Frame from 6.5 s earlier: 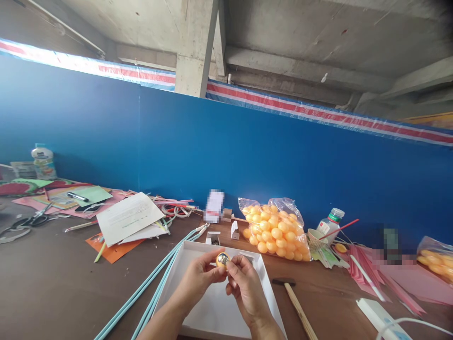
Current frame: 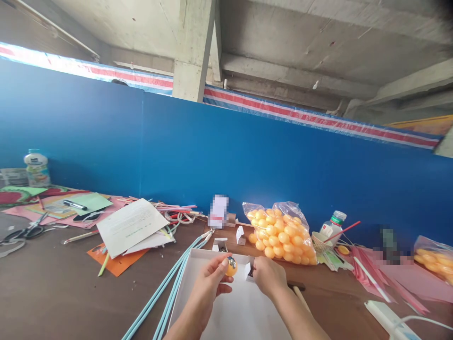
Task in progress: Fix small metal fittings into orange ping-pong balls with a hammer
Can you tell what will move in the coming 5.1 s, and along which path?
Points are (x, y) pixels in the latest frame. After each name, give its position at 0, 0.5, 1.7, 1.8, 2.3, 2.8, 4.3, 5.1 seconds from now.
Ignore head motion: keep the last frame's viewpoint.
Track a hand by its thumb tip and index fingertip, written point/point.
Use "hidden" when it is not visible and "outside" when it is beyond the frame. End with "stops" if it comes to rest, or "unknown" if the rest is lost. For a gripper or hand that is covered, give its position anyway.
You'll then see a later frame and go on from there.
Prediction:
right hand: (261, 270)/(257, 273) (262, 271)/(258, 273) (260, 274)/(258, 274) (261, 274)/(257, 274) (257, 272)/(256, 277) (260, 272)/(258, 281) (249, 263)/(249, 264) (249, 265)/(248, 266)

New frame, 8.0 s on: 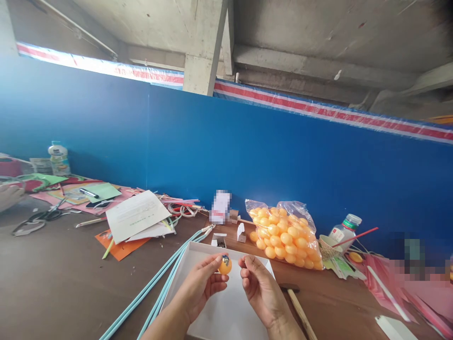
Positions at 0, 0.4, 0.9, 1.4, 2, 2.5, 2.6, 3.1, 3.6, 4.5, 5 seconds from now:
left hand: (224, 256)/(227, 253) (223, 258)/(226, 253) (227, 261)/(228, 257) (228, 261)/(231, 256) stops
right hand: (247, 258)/(246, 260) (248, 259)/(248, 262) (244, 261)/(243, 267) (239, 266)/(237, 267) (240, 265)/(239, 268) stops

